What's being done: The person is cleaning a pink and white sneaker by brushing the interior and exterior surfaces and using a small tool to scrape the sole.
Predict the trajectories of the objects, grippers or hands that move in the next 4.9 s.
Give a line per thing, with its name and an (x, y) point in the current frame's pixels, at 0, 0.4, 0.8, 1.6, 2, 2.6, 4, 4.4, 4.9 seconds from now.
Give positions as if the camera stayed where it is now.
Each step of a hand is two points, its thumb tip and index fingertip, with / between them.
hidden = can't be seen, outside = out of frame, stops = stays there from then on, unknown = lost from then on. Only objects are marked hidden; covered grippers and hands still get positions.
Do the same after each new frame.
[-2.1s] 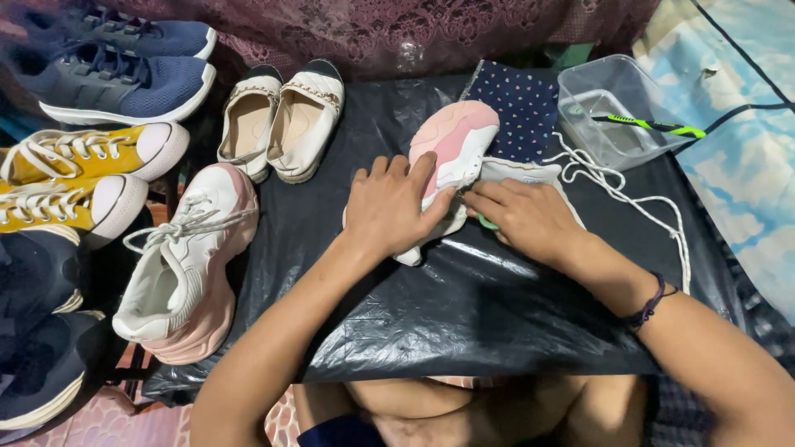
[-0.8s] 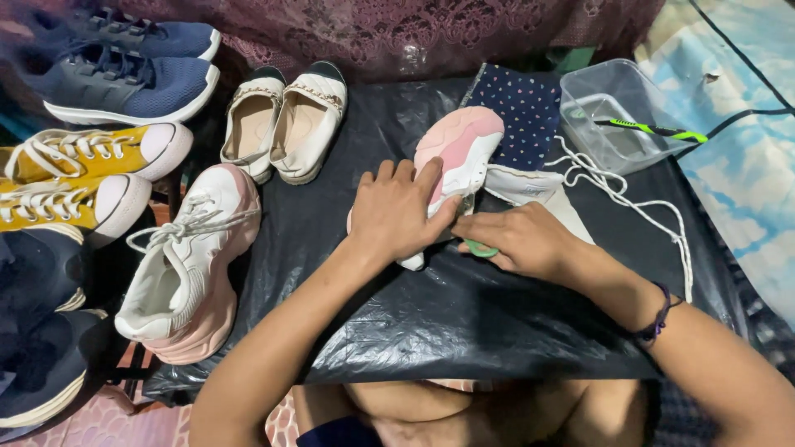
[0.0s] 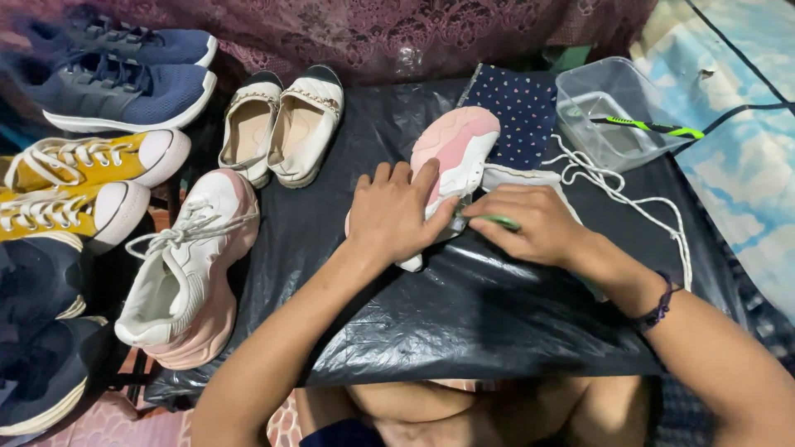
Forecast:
green scrub brush with white bristles: (493, 220) (619, 96) (638, 94) (615, 113) (616, 114) (621, 110) (624, 124) (624, 124) (638, 99)
right hand: (471, 221)/(463, 222) (644, 69)/(619, 84) (648, 98)/(643, 88) (630, 130)/(615, 113) (619, 130)/(617, 118) (648, 121)/(642, 109) (625, 136)/(631, 124) (644, 145)/(623, 130) (647, 100)/(646, 96)

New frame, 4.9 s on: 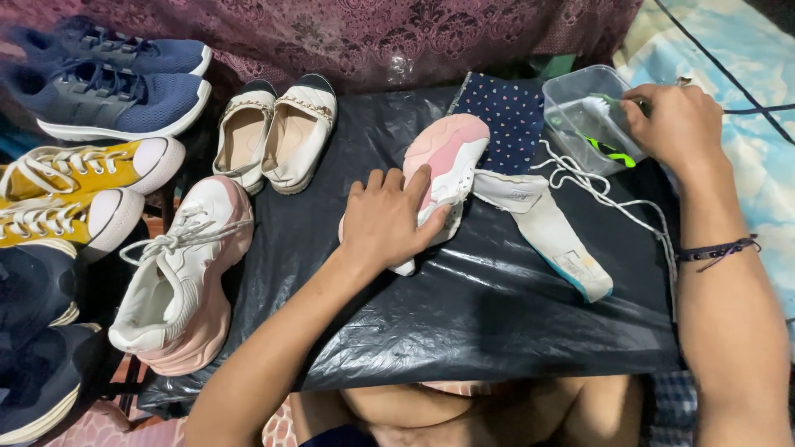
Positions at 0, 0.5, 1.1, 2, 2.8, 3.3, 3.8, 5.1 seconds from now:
green scrub brush with white bristles: (620, 103) (595, 103) (595, 104) (604, 96) (598, 105) (603, 98) (606, 93) (599, 98)
right hand: (628, 104)/(628, 100) (604, 97)/(599, 97) (609, 91)/(599, 93) (619, 77)/(612, 79) (607, 83)/(600, 85) (617, 77)/(610, 79) (619, 70)/(612, 73) (612, 83)/(605, 79)

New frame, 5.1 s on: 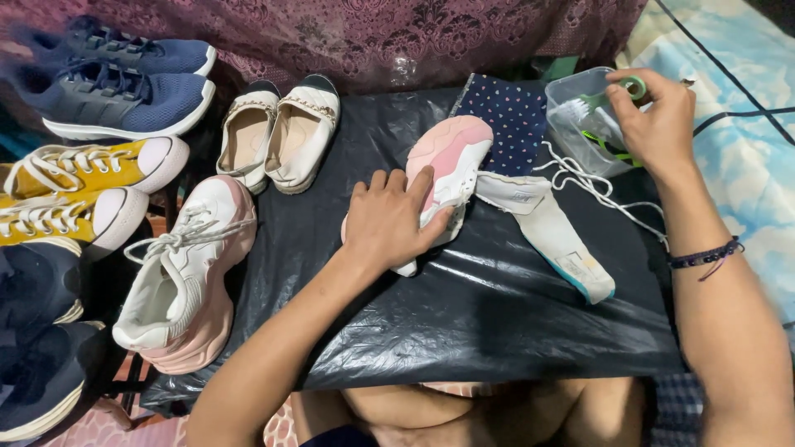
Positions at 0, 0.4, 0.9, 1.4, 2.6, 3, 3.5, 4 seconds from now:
right hand: (613, 85)/(607, 81) (605, 111)/(594, 101) (599, 107)/(590, 100) (613, 95)/(602, 93) (594, 109)/(583, 102) (597, 104)/(585, 98) (601, 111)/(593, 101) (608, 98)/(595, 98)

